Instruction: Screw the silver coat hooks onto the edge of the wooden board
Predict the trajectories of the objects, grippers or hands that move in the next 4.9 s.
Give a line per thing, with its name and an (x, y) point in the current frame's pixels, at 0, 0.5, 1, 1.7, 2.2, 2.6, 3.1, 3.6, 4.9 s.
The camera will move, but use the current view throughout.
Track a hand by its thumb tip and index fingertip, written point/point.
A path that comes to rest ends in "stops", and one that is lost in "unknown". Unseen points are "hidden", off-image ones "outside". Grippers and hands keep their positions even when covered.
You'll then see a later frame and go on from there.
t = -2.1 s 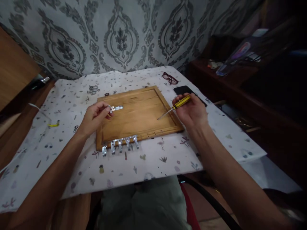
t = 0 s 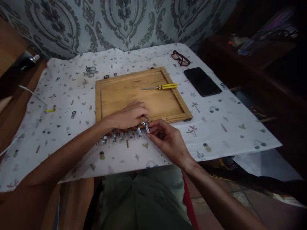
left hand: (147, 119)/(141, 122) (148, 140)/(140, 126) (149, 140)/(145, 125) (147, 133)/(144, 124) (149, 134)/(143, 126) (148, 133)/(145, 125) (147, 132)/(145, 125) stops
right hand: (146, 134)/(148, 128) (147, 131)/(149, 126) (145, 129)/(148, 122) (144, 127)/(146, 119) (152, 127)/(149, 125) (152, 131)/(151, 132) (153, 131)/(153, 135) (153, 131)/(152, 135) (157, 134)/(159, 139)

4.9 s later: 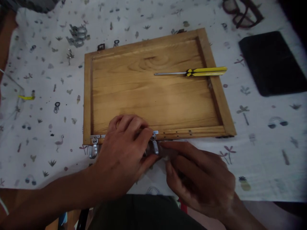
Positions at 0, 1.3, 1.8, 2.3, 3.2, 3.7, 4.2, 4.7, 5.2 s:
left hand: (154, 147)/(151, 137) (151, 153)/(150, 132) (150, 157)/(144, 135) (150, 156)/(145, 135) (156, 160)/(148, 134) (156, 153)/(148, 134) (153, 147)/(150, 135) stops
right hand: (168, 161)/(171, 169) (161, 156)/(159, 157) (158, 154)/(157, 154) (157, 155)/(157, 155) (158, 154)/(157, 153) (160, 154)/(160, 158) (162, 159)/(166, 166) (170, 160)/(169, 168) (169, 155)/(169, 166)

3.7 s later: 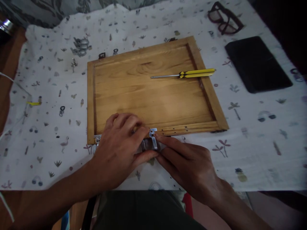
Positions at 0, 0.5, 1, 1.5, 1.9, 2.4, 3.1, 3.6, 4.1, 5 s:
silver coat hook: (153, 137) (154, 138) (154, 138) (154, 139) (155, 138) (154, 139) (153, 138) (155, 144) (151, 140) (151, 141)
left hand: (156, 149)/(148, 132) (152, 143)/(149, 133) (152, 145)/(149, 134) (152, 145)/(148, 133) (152, 144)/(149, 134) (150, 144)/(147, 133) (122, 128)/(124, 119) (75, 78)/(73, 73) (78, 75)/(72, 69) (77, 71)/(72, 66)
right hand: (160, 150)/(160, 153) (162, 154)/(166, 161) (169, 154)/(168, 162) (168, 150)/(168, 160) (164, 151)/(166, 160) (161, 150)/(160, 154) (162, 149)/(159, 154) (164, 151)/(159, 153) (162, 151)/(160, 156) (161, 151)/(160, 155)

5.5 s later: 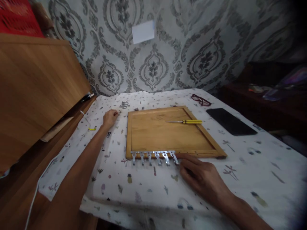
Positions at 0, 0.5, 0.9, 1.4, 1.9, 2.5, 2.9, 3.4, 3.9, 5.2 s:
small metal screw: hidden (130, 111) (174, 150) stops
left hand: (120, 114)/(117, 111) (133, 113)/(131, 113) (174, 149)/(169, 150) (172, 150)/(169, 150) (173, 150)/(170, 151) (176, 152)/(171, 151) (176, 146)/(170, 150) (178, 173)/(169, 153) (175, 171)/(169, 156) (177, 165)/(171, 158)
right hand: (183, 163)/(182, 171) (185, 164)/(182, 170) (184, 163)/(183, 171) (185, 164)/(184, 172) (185, 164)/(183, 171) (185, 164)/(184, 172) (185, 164)/(184, 171) (184, 165)/(184, 172) (184, 165)/(183, 171) (190, 126)/(191, 120)

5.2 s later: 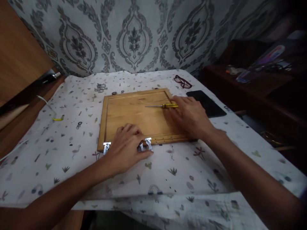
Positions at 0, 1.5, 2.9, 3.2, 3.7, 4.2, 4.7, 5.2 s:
yellow and black screwdriver: (164, 106) (180, 119) (161, 128) (154, 128) (148, 128) (150, 127) (158, 126) (156, 127)
right hand: (169, 109)/(171, 103) (205, 102)/(198, 94) (168, 120)/(164, 111) (159, 123)/(154, 115) (146, 121)/(147, 109) (148, 116)/(153, 108) (162, 116)/(168, 109) (156, 122)/(163, 117)

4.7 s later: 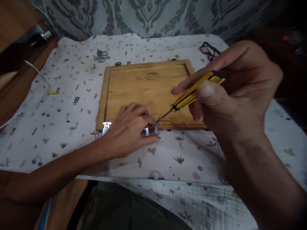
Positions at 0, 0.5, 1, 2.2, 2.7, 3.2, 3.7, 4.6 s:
yellow and black screwdriver: (179, 103) (177, 104) (174, 102) (173, 101) (172, 100) (183, 95) (176, 100) (176, 102)
right hand: (193, 85)/(203, 74) (177, 97)/(188, 90) (174, 95)/(177, 80) (169, 99)/(174, 91) (168, 101)/(171, 89) (184, 84)/(197, 85) (172, 95)/(184, 91) (167, 101)/(176, 100)

